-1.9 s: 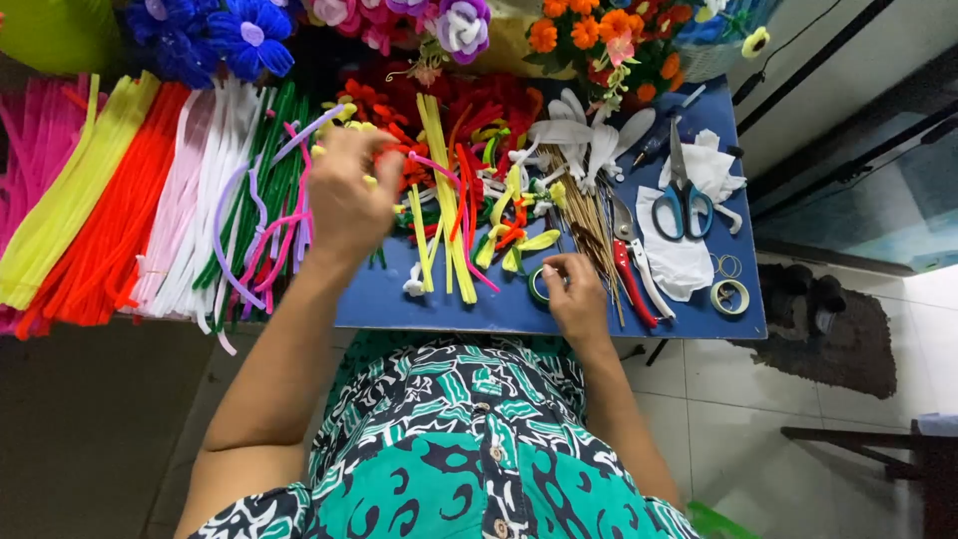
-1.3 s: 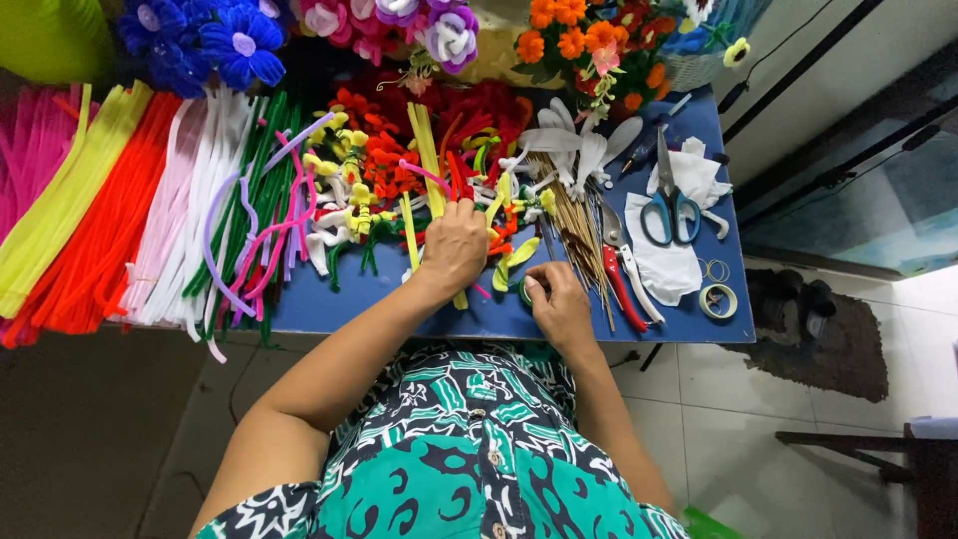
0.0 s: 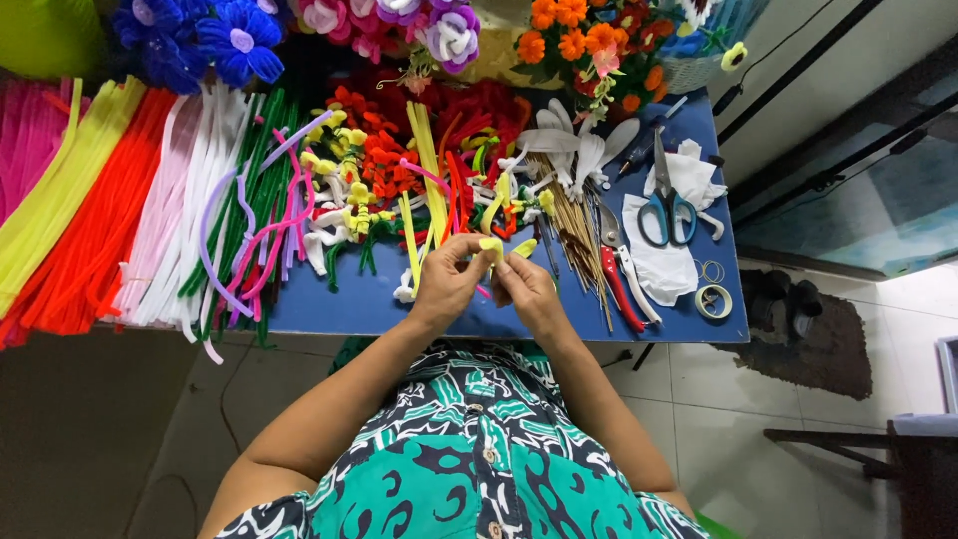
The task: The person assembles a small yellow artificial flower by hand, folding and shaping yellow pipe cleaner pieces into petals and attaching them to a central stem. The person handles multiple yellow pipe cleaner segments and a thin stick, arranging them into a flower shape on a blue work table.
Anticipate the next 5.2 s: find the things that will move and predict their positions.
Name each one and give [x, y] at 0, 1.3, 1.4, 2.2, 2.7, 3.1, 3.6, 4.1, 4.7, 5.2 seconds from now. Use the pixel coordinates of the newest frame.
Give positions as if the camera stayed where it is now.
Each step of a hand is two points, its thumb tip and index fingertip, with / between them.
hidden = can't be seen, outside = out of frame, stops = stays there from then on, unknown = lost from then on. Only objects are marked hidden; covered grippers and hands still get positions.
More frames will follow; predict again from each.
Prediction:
yellow pipe cleaner petal: [491, 249] [471, 218] [475, 218] [501, 257] [514, 268] [514, 263] [501, 258] [497, 227] [496, 220] [490, 235]
yellow pipe cleaner petal: hidden [503, 234] [500, 246] [520, 230] [520, 249] [514, 252] [513, 248] [505, 241] [507, 249] [507, 261]
left hand: [495, 249]/[496, 248] [471, 232]/[471, 225] [474, 233]/[475, 226] [495, 255]/[506, 242] [510, 272]/[516, 266] [510, 271]/[518, 267] [500, 261]/[507, 249] [495, 245]/[503, 234] [480, 241]/[477, 195] [490, 253]/[490, 240]
right hand: [496, 262]/[488, 285] [518, 253]/[510, 238] [519, 256]/[507, 241] [529, 230]/[519, 219] [525, 240]/[511, 233] [520, 245]/[509, 240] [508, 246]/[492, 238] [528, 245]/[512, 237] [524, 253]/[516, 268] [522, 261]/[517, 276]

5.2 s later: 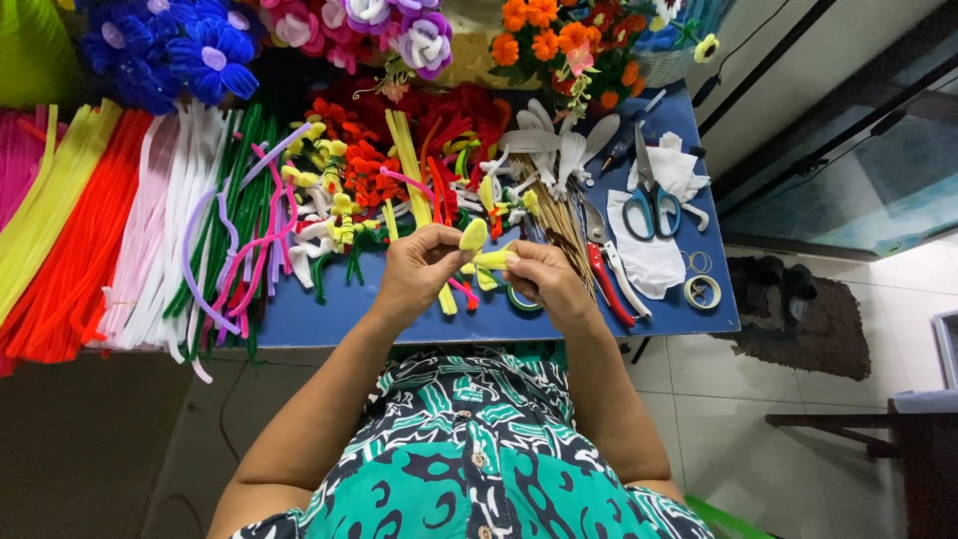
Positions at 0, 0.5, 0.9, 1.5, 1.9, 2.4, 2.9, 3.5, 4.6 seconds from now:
yellow pipe cleaner petal: [473, 235] [492, 243] [488, 251] [493, 259] [495, 259] [492, 261] [482, 248] [492, 268] [478, 257]
yellow pipe cleaner petal: [493, 260] [502, 255] [501, 263] [506, 265] [506, 266] [504, 269] [493, 259] [510, 278] [498, 272]
left hand: [474, 254]/[473, 241] [475, 260]/[488, 249] [481, 275]/[495, 269] [485, 279]/[497, 269] [484, 283]/[496, 273] [487, 287]/[497, 277] [478, 270]/[487, 265] [498, 291]/[502, 290] [484, 286]/[490, 275]
right hand: [507, 260]/[503, 275] [516, 255]/[507, 270] [511, 261]/[506, 280] [514, 260]/[507, 277] [511, 262]/[504, 277] [513, 263]/[506, 281] [502, 252]/[496, 269] [512, 243]/[501, 235] [500, 264]/[488, 231]

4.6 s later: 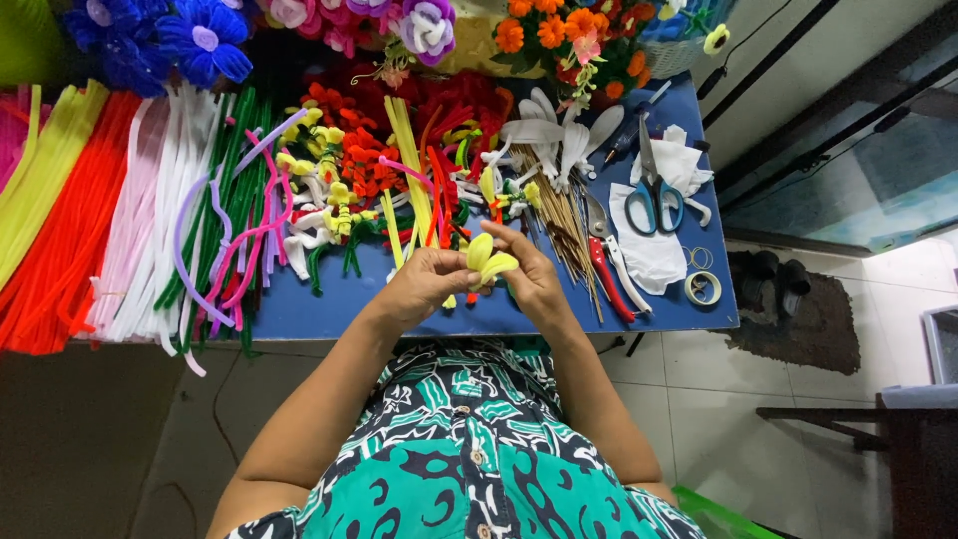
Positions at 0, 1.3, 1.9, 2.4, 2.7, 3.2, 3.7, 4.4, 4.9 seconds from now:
yellow pipe cleaner petal: [479, 250] [441, 209] [451, 218] [458, 223] [458, 225] [459, 226] [455, 224] [458, 222] [463, 227]
yellow pipe cleaner petal: [498, 265] [462, 213] [473, 227] [477, 233] [479, 238] [481, 235] [480, 232] [478, 235] [480, 242]
thin dark stick: hidden [512, 228] [512, 225] [511, 225] [511, 225] [509, 226] [509, 226] [513, 225] [483, 223]
left hand: [485, 279]/[491, 268] [452, 228]/[455, 227] [454, 240]/[458, 232] [459, 240]/[463, 236] [461, 241]/[466, 237] [460, 242]/[465, 238] [457, 241]/[461, 237] [454, 242]/[462, 236] [461, 244]/[469, 241]
right hand: [501, 257]/[489, 223] [527, 231]/[516, 233] [528, 226]/[517, 229] [525, 228]/[516, 231] [525, 228]/[515, 231] [520, 230]/[515, 232] [520, 230]/[515, 233] [525, 227]/[518, 229] [493, 223]/[486, 222]

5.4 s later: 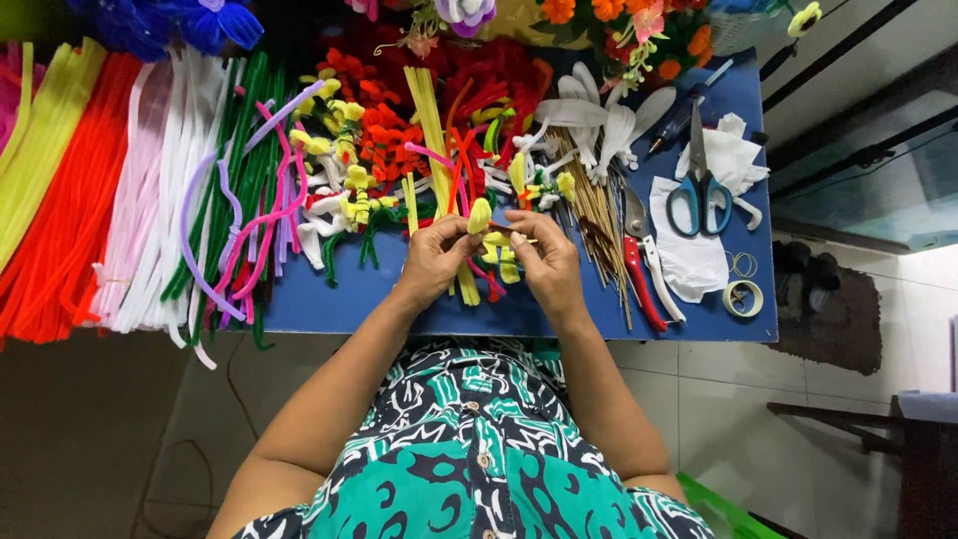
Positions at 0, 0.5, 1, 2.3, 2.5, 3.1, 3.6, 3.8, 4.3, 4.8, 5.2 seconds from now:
yellow pipe cleaner petal: [479, 216] [502, 226] [497, 230] [483, 229] [485, 233] [511, 233] [507, 227] stops
yellow pipe cleaner petal: [495, 238] [502, 249] [503, 249] [507, 233] [511, 237] [534, 242] stops
thin dark stick: [503, 228] [502, 238] [502, 239] [537, 219] [532, 221] [524, 228] hidden hidden hidden hidden hidden
left hand: [480, 232]/[486, 232] [486, 246]/[500, 233] [488, 253]/[502, 243] [488, 242]/[494, 242] [489, 244]/[497, 244] [517, 255]/[521, 247] [512, 253]/[515, 234] [508, 249]/[514, 235] stops
right hand: [516, 234]/[505, 231] [515, 238]/[506, 239] [516, 239]/[506, 239] [548, 223]/[536, 222] [544, 225]/[533, 223] [535, 234]/[530, 226] [528, 240]/[523, 235] [522, 244]/[518, 241] [519, 241]/[515, 247] stops

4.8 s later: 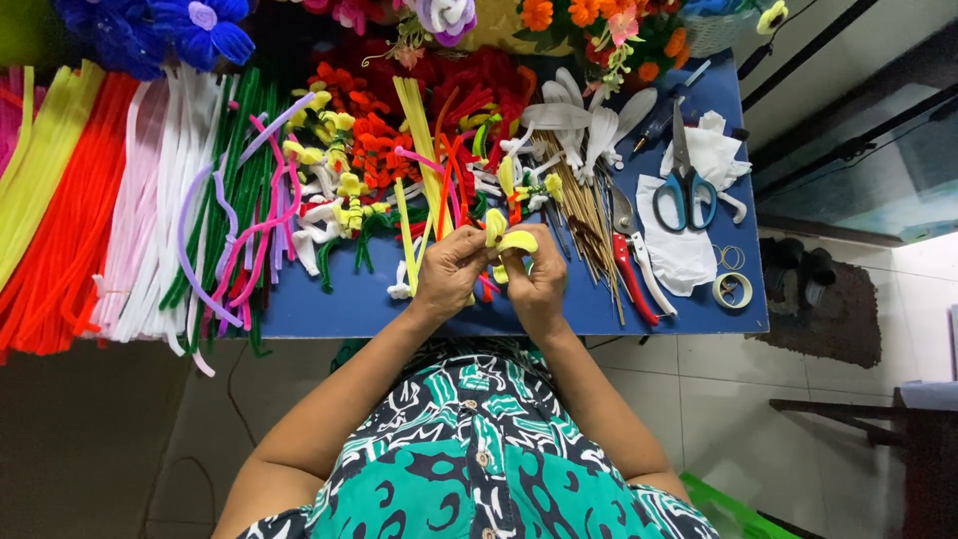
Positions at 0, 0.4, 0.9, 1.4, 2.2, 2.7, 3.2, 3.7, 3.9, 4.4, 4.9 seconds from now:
yellow pipe cleaner petal: [494, 226] [490, 226] [489, 227] [486, 227] [489, 238] [487, 238] [489, 240] [485, 234] [480, 242] [457, 225] [444, 214]
yellow pipe cleaner petal: [518, 240] [516, 239] [515, 242] [513, 244] [514, 246] [513, 244] [513, 242] [510, 242] [506, 244] [485, 219] [470, 210]
left hand: [500, 248]/[504, 232] [495, 246]/[499, 234] [494, 246]/[501, 237] [497, 246]/[510, 237] [490, 246]/[490, 252] [495, 245]/[489, 257] [489, 248]/[482, 257] [487, 253]/[473, 268] [487, 249]/[478, 263] [477, 230]/[469, 248] [467, 227]/[467, 234]
right hand: [506, 240]/[502, 249] [503, 245]/[498, 250] [502, 245]/[497, 249] [502, 251]/[495, 249] [502, 253]/[498, 245] [499, 251]/[500, 244] [497, 250]/[500, 247] [494, 251]/[495, 251] [494, 253]/[493, 254] [495, 247]/[488, 231] [524, 229]/[517, 211]

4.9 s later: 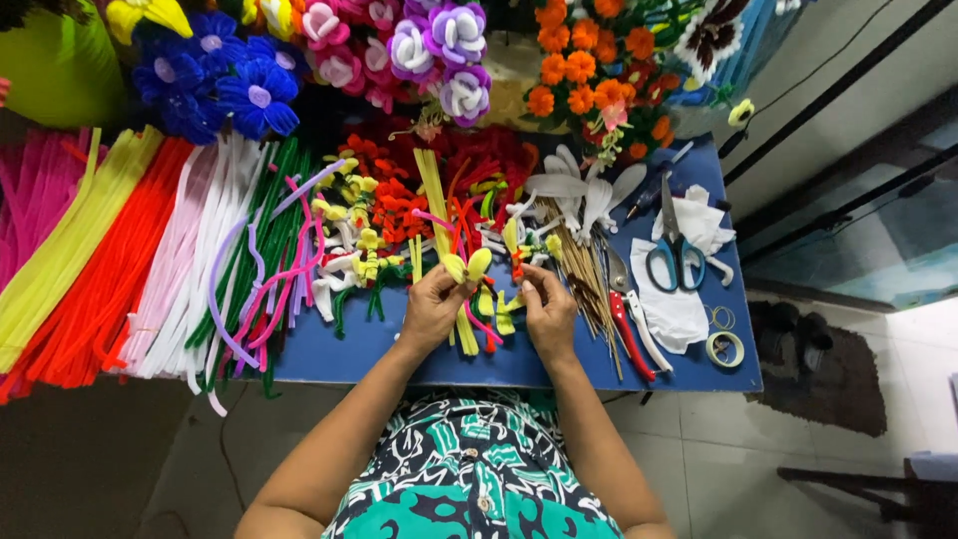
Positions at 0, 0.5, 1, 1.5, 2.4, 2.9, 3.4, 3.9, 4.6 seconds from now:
yellow pipe cleaner petal: [454, 266] [464, 276] [467, 282] [467, 282] [469, 285] [468, 286] [462, 267] [476, 195] [466, 194]
yellow pipe cleaner petal: [477, 264] [487, 276] [492, 282] [492, 283] [493, 286] [493, 286] [489, 266] [501, 193] [490, 190]
left hand: [475, 279]/[473, 286] [483, 289]/[475, 299] [486, 295]/[476, 302] [485, 296]/[481, 296] [484, 297]/[477, 301] [484, 297]/[474, 304] [483, 279]/[481, 278] [491, 209]/[470, 231] [484, 211]/[485, 205]
right hand: [527, 283]/[521, 266] [518, 286]/[509, 274] [513, 288]/[506, 278] [512, 288]/[507, 279] [512, 288]/[506, 279] [513, 288]/[505, 280] [517, 278]/[506, 268] [530, 211]/[515, 200] [503, 183]/[488, 185]

